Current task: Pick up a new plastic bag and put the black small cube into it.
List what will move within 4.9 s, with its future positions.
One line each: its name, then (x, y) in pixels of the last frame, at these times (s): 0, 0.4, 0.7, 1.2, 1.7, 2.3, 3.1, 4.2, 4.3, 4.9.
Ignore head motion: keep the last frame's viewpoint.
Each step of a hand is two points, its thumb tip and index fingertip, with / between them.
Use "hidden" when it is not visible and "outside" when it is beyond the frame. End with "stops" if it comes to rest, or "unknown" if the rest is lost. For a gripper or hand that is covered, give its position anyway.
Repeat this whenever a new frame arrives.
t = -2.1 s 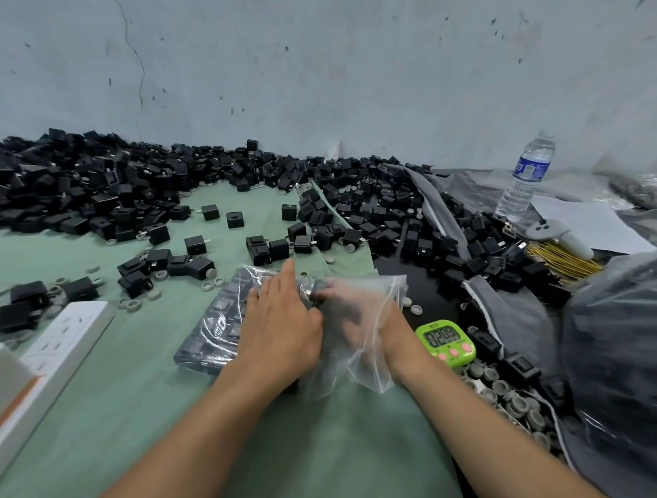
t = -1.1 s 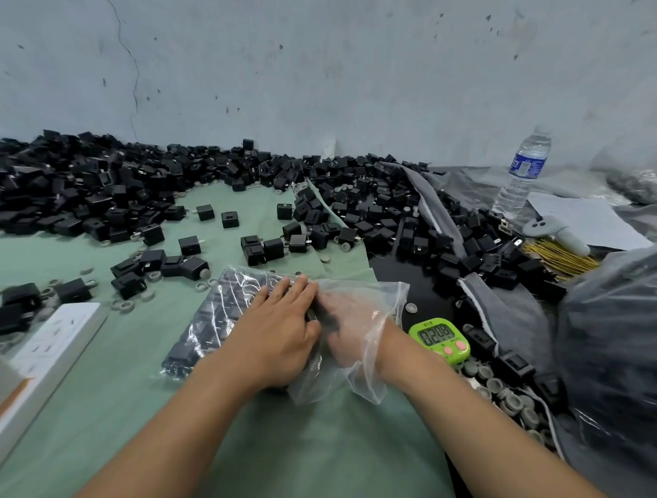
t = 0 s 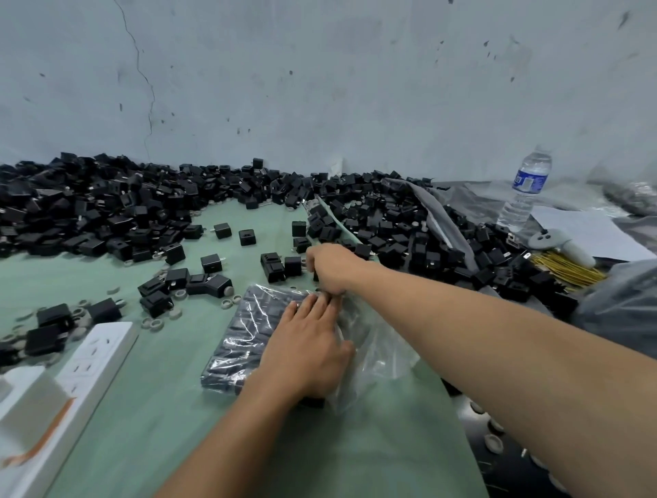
clear plastic bag of black cubes: (303, 347) (314, 344) (309, 349) (317, 348) (320, 348) (295, 365) (277, 374) (287, 373) (287, 374) (292, 377)
small black cube charger: (315, 267) (408, 300) (433, 312) (399, 323) (370, 333) (345, 321) (318, 332) (337, 332) (346, 332) hidden
left hand: (351, 331)/(336, 280) (382, 301)/(369, 295) (409, 345)/(395, 344) (423, 350)/(412, 353) (332, 309)/(332, 276) (313, 329)/(309, 300) (306, 337)/(293, 307) (319, 333)/(327, 291) (315, 332)/(330, 298) (322, 329)/(328, 319)
right hand: (325, 274)/(311, 267) (421, 291)/(395, 288) (430, 311)/(420, 298) (393, 337)/(390, 348) (351, 357)/(345, 336) (324, 338)/(323, 330) (307, 340)/(300, 346) (336, 339)/(322, 323) (340, 339)/(321, 331) (335, 266)/(312, 266)

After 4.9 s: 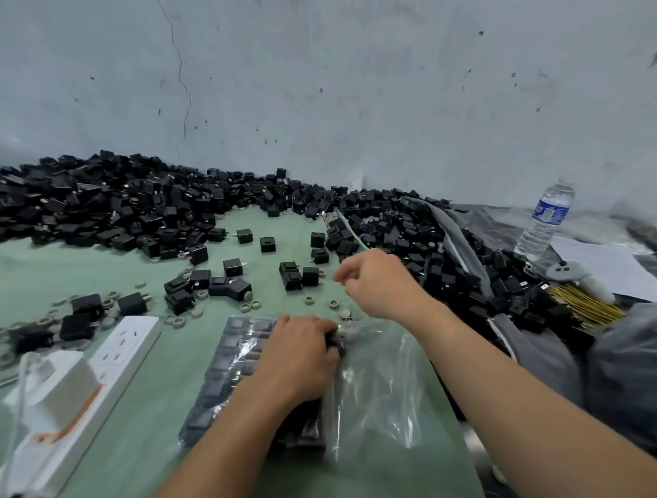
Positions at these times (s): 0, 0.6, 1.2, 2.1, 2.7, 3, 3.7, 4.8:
small black cube charger: (310, 276) (382, 278) (403, 359) (340, 358) (337, 338) (331, 336) (337, 345) (347, 347)
left hand: (335, 341)/(341, 332) (326, 330)/(333, 320) (391, 347)/(374, 372) (322, 358)/(322, 315) (348, 365)/(336, 299) (338, 360)/(338, 306) (332, 361)/(335, 308) (333, 365)/(317, 309)
right hand: (352, 281)/(330, 279) (367, 288)/(369, 270) (388, 367)/(377, 367) (344, 363)/(331, 352) (346, 350)/(337, 347) (344, 338)/(340, 341) (348, 328)/(344, 334) (335, 379)/(330, 336)

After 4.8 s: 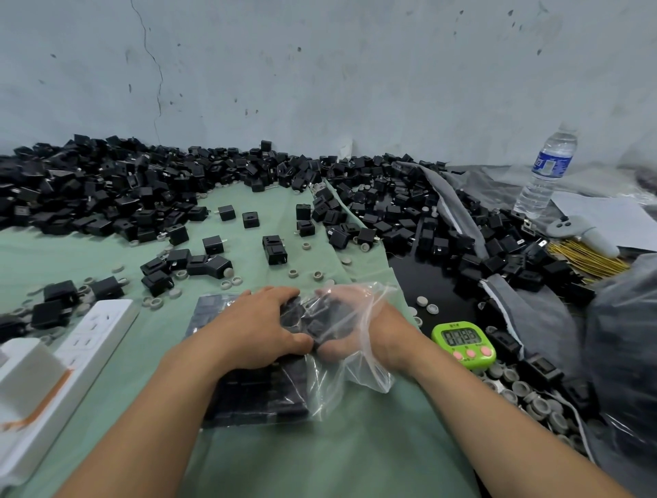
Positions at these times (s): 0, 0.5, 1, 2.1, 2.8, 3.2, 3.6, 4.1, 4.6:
clear plastic bag of black cubes: (287, 351) (287, 352) (283, 352) (270, 355) (274, 357) (282, 355) (283, 353) (284, 349) (267, 360)
small black cube charger: (276, 255) (276, 255) (276, 255) (283, 233) (388, 316) (332, 332) (341, 329) hidden hidden
left hand: (316, 338)/(299, 282) (311, 337)/(299, 281) (325, 309)/(312, 270) (319, 313)/(316, 286) (368, 301)/(367, 320) (262, 264)/(273, 271) (272, 311)/(284, 314) (334, 316)/(321, 276) (321, 334)/(322, 280)
right hand: (317, 351)/(311, 308) (303, 333)/(310, 319) (301, 329)/(305, 323) (279, 240)/(289, 232) (374, 336)/(359, 326) (343, 355)/(326, 335) (317, 352)/(318, 340) (409, 273)/(383, 277) (277, 251)/(269, 244)

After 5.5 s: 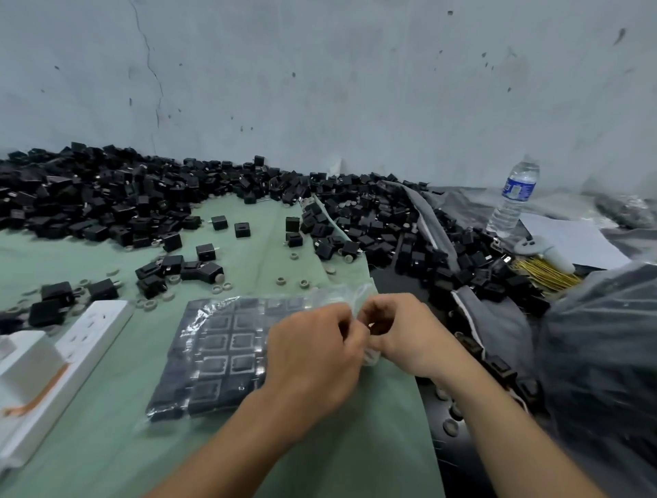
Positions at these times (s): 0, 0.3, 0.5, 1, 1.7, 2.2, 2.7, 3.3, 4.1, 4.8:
clear plastic bag of black cubes: (257, 354) (261, 349) (268, 355) (274, 349) (271, 346) (266, 328) stops
small black cube charger: (376, 327) (317, 345) (315, 358) (306, 359) (298, 354) hidden hidden hidden hidden hidden
small black cube charger: hidden hidden hidden hidden hidden hidden (323, 243) (373, 292) (361, 330) (347, 321)
left hand: (357, 321)/(339, 345) (322, 277)/(325, 305) (261, 282)/(267, 293) (286, 339)/(289, 328) (275, 415)/(303, 307) (306, 384)/(311, 286) (318, 393)/(318, 302) (292, 378)/(307, 319) (358, 327)/(330, 332) (320, 304)/(321, 319)
right hand: (359, 344)/(358, 333) (318, 352)/(318, 333) (328, 358)/(338, 356) (319, 360)/(330, 355) (311, 345)/(326, 350) (354, 293)/(346, 309) (329, 252)/(325, 237) (377, 283)/(364, 273) (366, 343)/(352, 337) (319, 338)/(325, 319)

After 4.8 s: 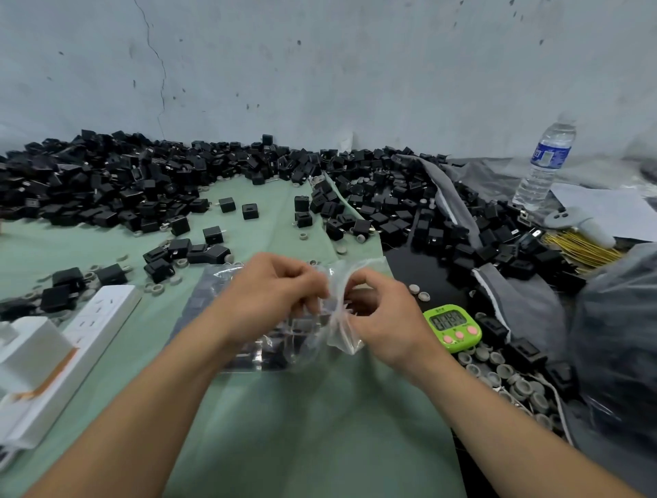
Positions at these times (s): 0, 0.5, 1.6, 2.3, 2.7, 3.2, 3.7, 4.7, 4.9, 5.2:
clear plastic bag of black cubes: (267, 313) (282, 319) (264, 319) (282, 326) (281, 327) (278, 323) (258, 304) (257, 302) (253, 301) (258, 303)
small black cube charger: (356, 303) (318, 330) hidden hidden hidden hidden hidden hidden hidden hidden
small black cube charger: (361, 228) (361, 228) (361, 228) (361, 228) (361, 228) (361, 228) (361, 228) (368, 217) (381, 270) (360, 302)
left hand: (326, 285)/(327, 301) (298, 333)/(301, 319) (338, 353)/(333, 369) (275, 379)/(259, 351) (279, 380)/(259, 348) (276, 380)/(258, 347) (305, 348)/(304, 272) (321, 282)/(308, 271) (369, 299)/(328, 313) (347, 303)/(335, 322)
right hand: (327, 321)/(333, 301) (319, 339)/(313, 331) (344, 353)/(358, 352) (302, 372)/(346, 369) (304, 381)/(326, 371) (288, 355)/(338, 356) (326, 312)/(328, 315) (379, 229)/(360, 203) (376, 280)/(375, 256) (356, 316)/(365, 304)

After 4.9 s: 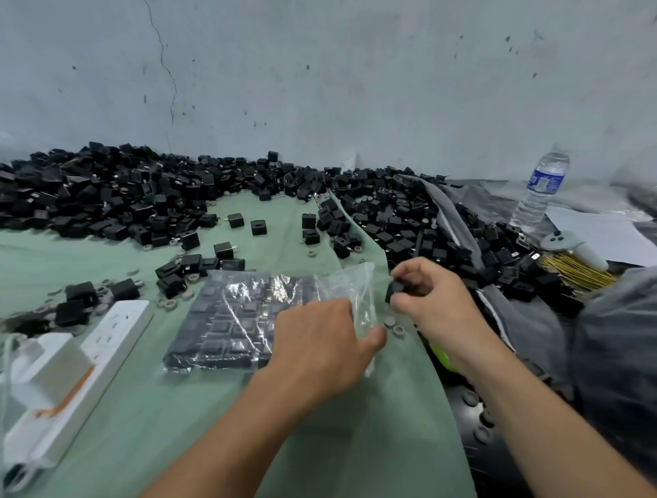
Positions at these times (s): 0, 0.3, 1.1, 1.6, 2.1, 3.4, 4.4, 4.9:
clear plastic bag of black cubes: (272, 320) (276, 322) (285, 327) (279, 330) (276, 329) (288, 327) (278, 327) (279, 328)
small black cube charger: (396, 292) (376, 323) (325, 368) (326, 366) (326, 366) (326, 366) hidden hidden
small black cube charger: (342, 249) (342, 249) (342, 249) (342, 249) (337, 248) (337, 340) hidden hidden
left hand: (385, 320)/(345, 333) (362, 323)/(350, 341) (295, 338)/(295, 339) (318, 387)/(340, 304) (310, 375)/(331, 312) (266, 309)/(275, 321) (350, 325)/(337, 284) (351, 334)/(335, 292)
right hand: (390, 301)/(389, 278) (370, 335)/(380, 324) (345, 363)/(345, 359) (386, 291)/(375, 288) (345, 256)/(334, 247) (350, 340)/(341, 336) (388, 260)/(375, 260) (356, 248)/(349, 238)

